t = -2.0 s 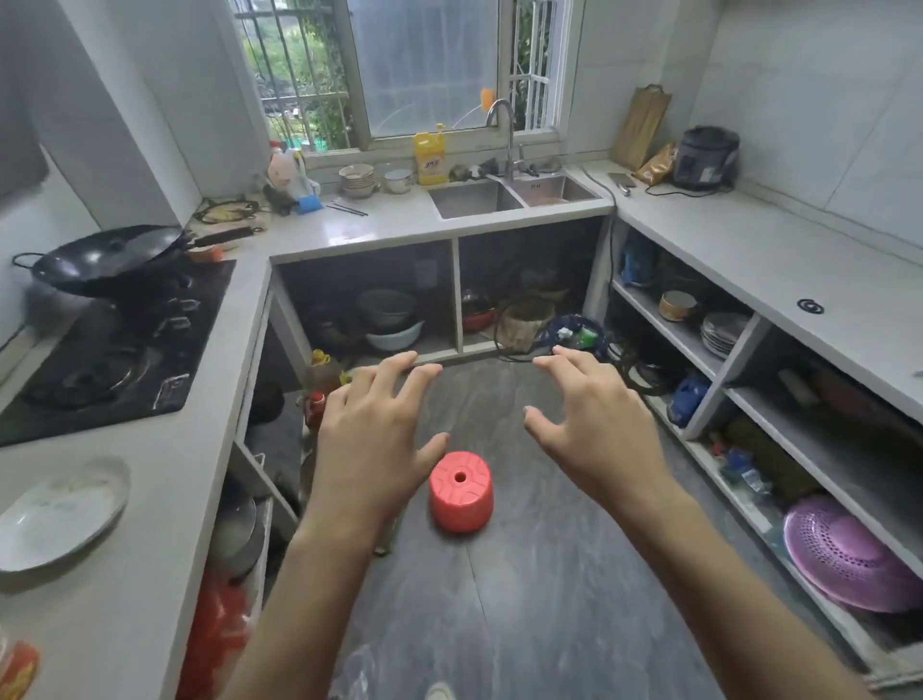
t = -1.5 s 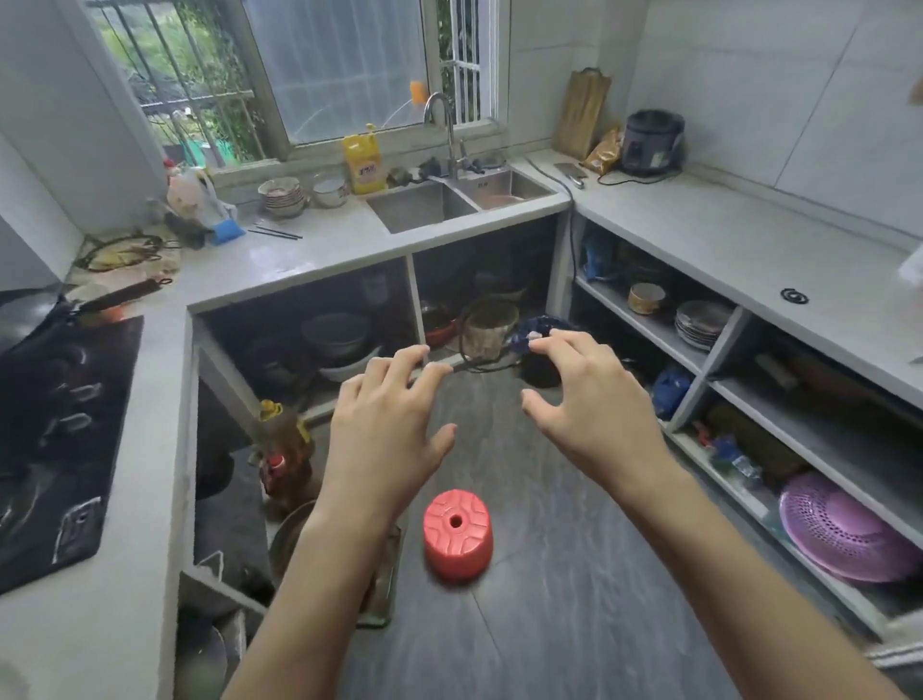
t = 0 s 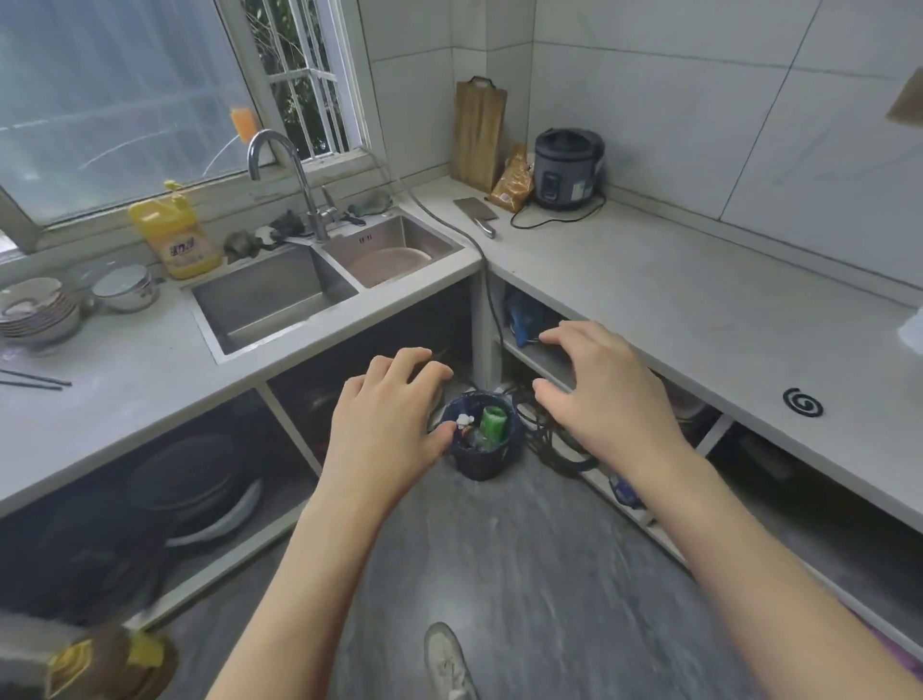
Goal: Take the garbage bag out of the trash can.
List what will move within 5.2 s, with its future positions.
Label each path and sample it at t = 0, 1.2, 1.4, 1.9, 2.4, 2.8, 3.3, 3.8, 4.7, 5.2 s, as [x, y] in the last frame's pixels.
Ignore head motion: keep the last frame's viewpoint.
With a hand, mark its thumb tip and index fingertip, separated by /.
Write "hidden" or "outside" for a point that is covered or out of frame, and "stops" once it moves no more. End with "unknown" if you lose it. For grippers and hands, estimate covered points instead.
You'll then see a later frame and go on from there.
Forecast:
left hand: [443, 427]/[440, 378] [419, 279]/[417, 264] [443, 284]/[440, 269] [464, 372]/[461, 362] [454, 413]/[452, 409] [441, 409]/[432, 414] [446, 431]/[448, 434] [447, 436]/[449, 433] [483, 414]/[490, 411] [479, 416]/[485, 414]
right hand: [540, 380]/[542, 336] [472, 272]/[474, 253] [488, 277]/[490, 259] [496, 371]/[498, 358] [495, 407]/[497, 397] [506, 409]/[509, 400] [510, 423]/[510, 414] [512, 426]/[506, 420] [518, 427]/[515, 422] [519, 422]/[521, 418]

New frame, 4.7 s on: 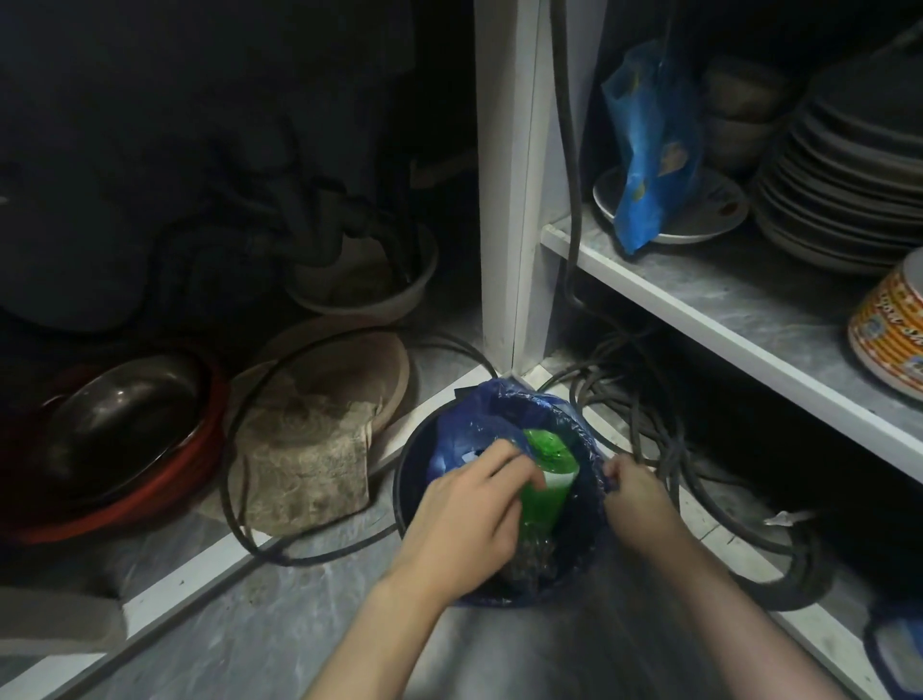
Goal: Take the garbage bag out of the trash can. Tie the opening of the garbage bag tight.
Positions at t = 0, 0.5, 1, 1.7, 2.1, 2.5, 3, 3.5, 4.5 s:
blue plastic garbage bag: [522, 476] [528, 475] [504, 512] [526, 533] [532, 534] [534, 521] [541, 428] hidden [237, 636]
left hand: [513, 501]/[542, 488] [497, 505]/[522, 495] [515, 440]/[524, 422] [569, 490]/[551, 454] [525, 427]/[543, 417] [508, 365]/[534, 359] [453, 10]/[498, 29] unknown
right hand: [613, 501]/[601, 481] [615, 484]/[620, 470] [527, 472]/[524, 477] [589, 519]/[584, 460] [561, 583]/[614, 460] [550, 575]/[618, 450] [552, 580]/[619, 448] [531, 587]/[598, 452] [509, 564]/[566, 442]

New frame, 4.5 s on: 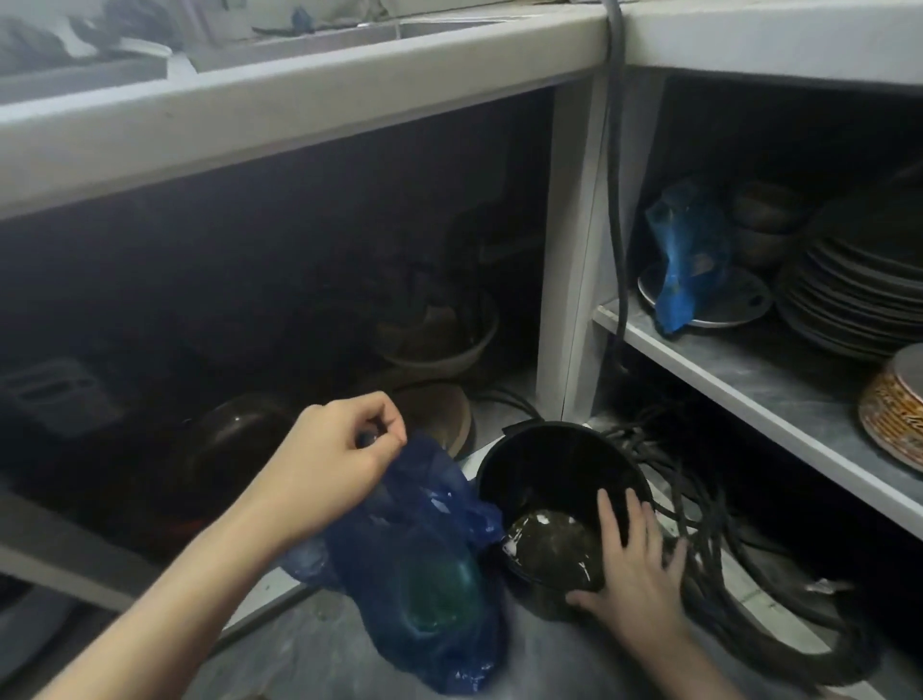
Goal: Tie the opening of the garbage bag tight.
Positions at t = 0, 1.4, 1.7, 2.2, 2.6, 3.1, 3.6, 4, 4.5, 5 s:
blue plastic garbage bag: [411, 563] outside outside outside outside outside outside outside outside outside
left hand: [391, 436]/[399, 445] [222, 675]/[234, 657] [88, 640]/[107, 628] outside/[35, 649] outside outside outside outside outside outside
right hand: [561, 590]/[613, 487] [254, 644]/[244, 640] [250, 565]/[226, 590] [378, 618]/[387, 632] [449, 657]/[462, 665] [421, 688]/[440, 693] outside outside outside outside

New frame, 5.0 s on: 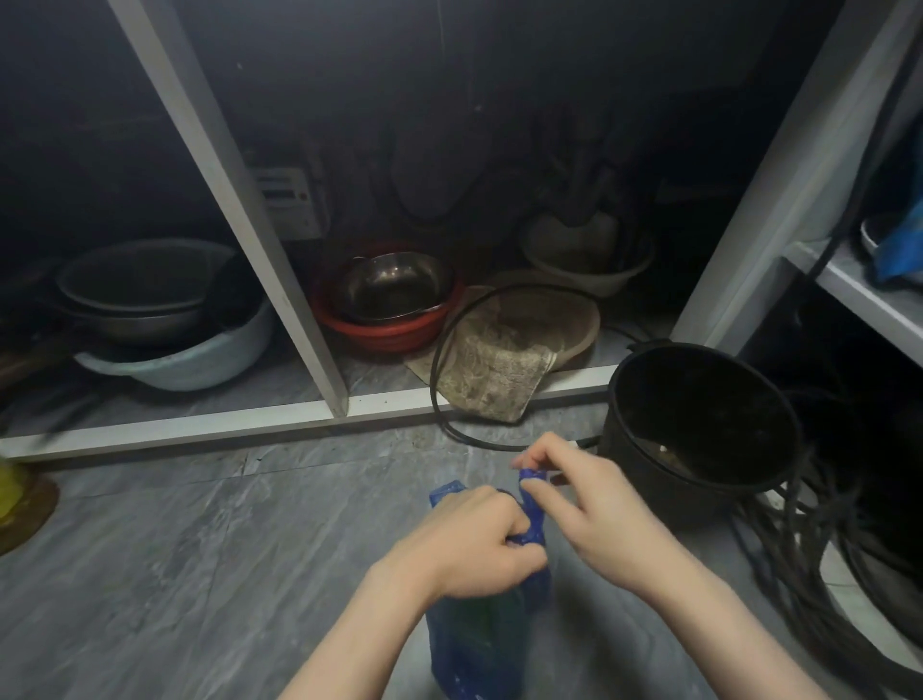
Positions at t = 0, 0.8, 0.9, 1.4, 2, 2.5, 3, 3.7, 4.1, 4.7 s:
blue plastic garbage bag: [483, 613] [479, 605] [485, 599] [485, 589] [473, 600] [471, 587] [484, 589] [486, 591] [478, 589] [492, 605]
left hand: [528, 551]/[485, 544] [503, 551]/[456, 545] [509, 538]/[465, 542] [508, 512]/[488, 530] [488, 507]/[475, 506] [465, 478]/[453, 504] [447, 510]/[392, 526] [391, 528]/[358, 553] [442, 488]/[443, 516] [354, 485]/[347, 515]
right hand: [525, 482]/[528, 481] [495, 485]/[504, 496] [500, 477]/[509, 486] [500, 470]/[512, 479] [465, 555]/[483, 535] [494, 499]/[486, 463] [556, 514]/[572, 539] [605, 573]/[616, 597] [557, 501]/[554, 513] [631, 516]/[637, 538]

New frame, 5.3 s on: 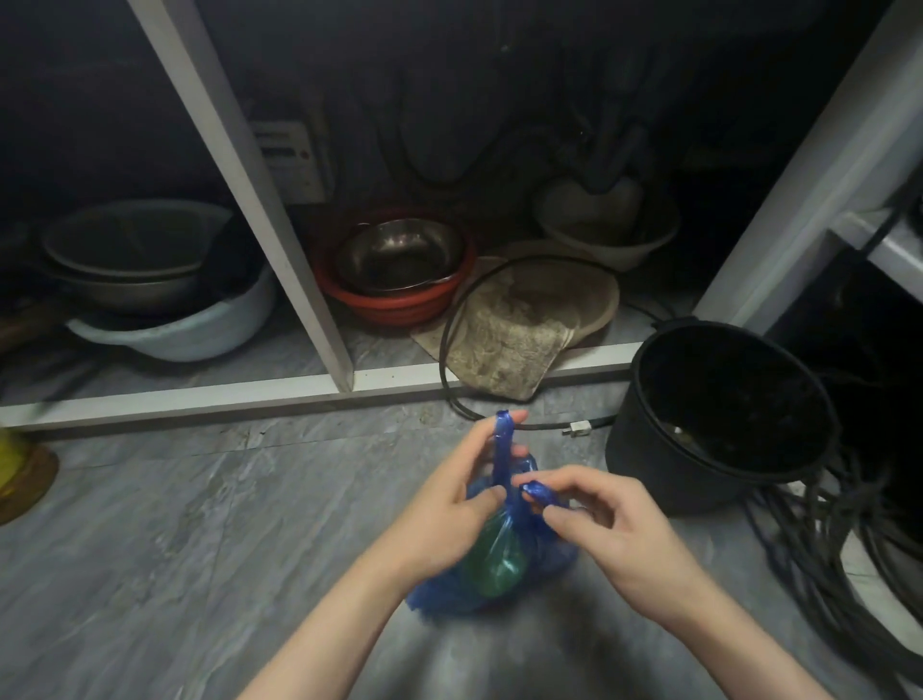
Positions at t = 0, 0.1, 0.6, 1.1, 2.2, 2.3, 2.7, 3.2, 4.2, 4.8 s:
blue plastic garbage bag: [500, 548] [507, 544] [497, 604] [510, 589] [520, 586] [514, 580] [534, 568] [519, 592] [527, 551] [532, 530]
left hand: [497, 493]/[528, 417] [498, 478]/[527, 404] [506, 513]/[527, 523] [540, 509]/[534, 506] [530, 488]/[541, 495] [528, 485]/[542, 491] [552, 506]/[556, 480] [464, 556]/[464, 569] [529, 469]/[541, 498] [529, 482]/[510, 507]
right hand: [542, 514]/[524, 496] [534, 515]/[511, 494] [508, 488]/[495, 483] [526, 469]/[508, 461] [574, 492]/[548, 511] [572, 482]/[561, 500] [568, 512]/[543, 494] [597, 523]/[585, 521] [564, 492]/[544, 449] [594, 463]/[594, 444]

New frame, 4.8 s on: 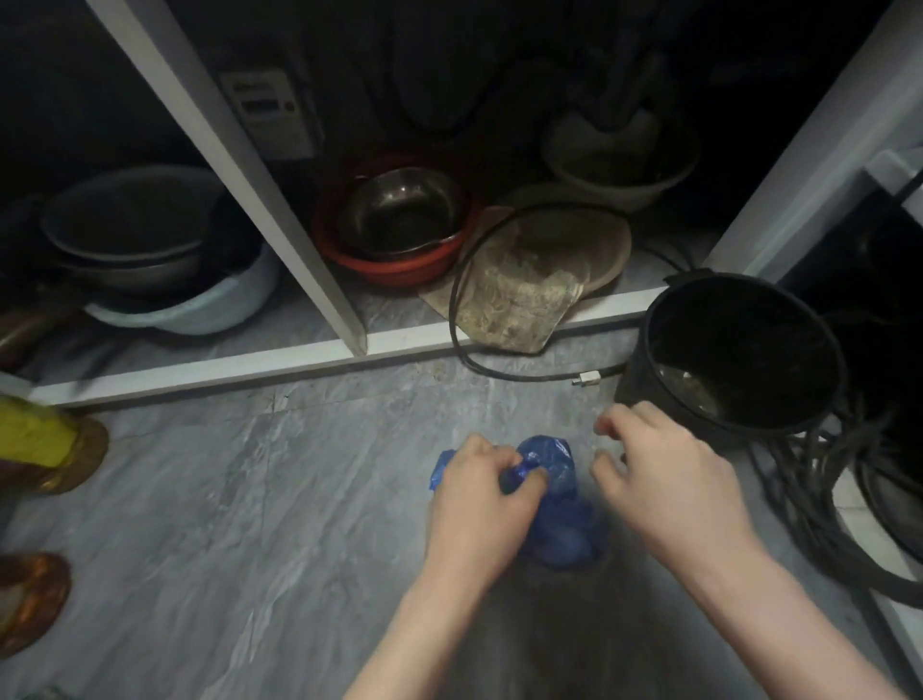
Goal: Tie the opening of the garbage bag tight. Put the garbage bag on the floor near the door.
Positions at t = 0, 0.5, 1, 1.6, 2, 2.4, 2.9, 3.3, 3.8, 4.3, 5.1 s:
blue plastic garbage bag: [545, 512] [655, 547] hidden hidden hidden hidden hidden hidden hidden hidden hidden
left hand: [541, 468]/[524, 490] [501, 594]/[525, 527] unknown
right hand: [603, 452]/[603, 432] [912, 454]/[841, 332] unknown

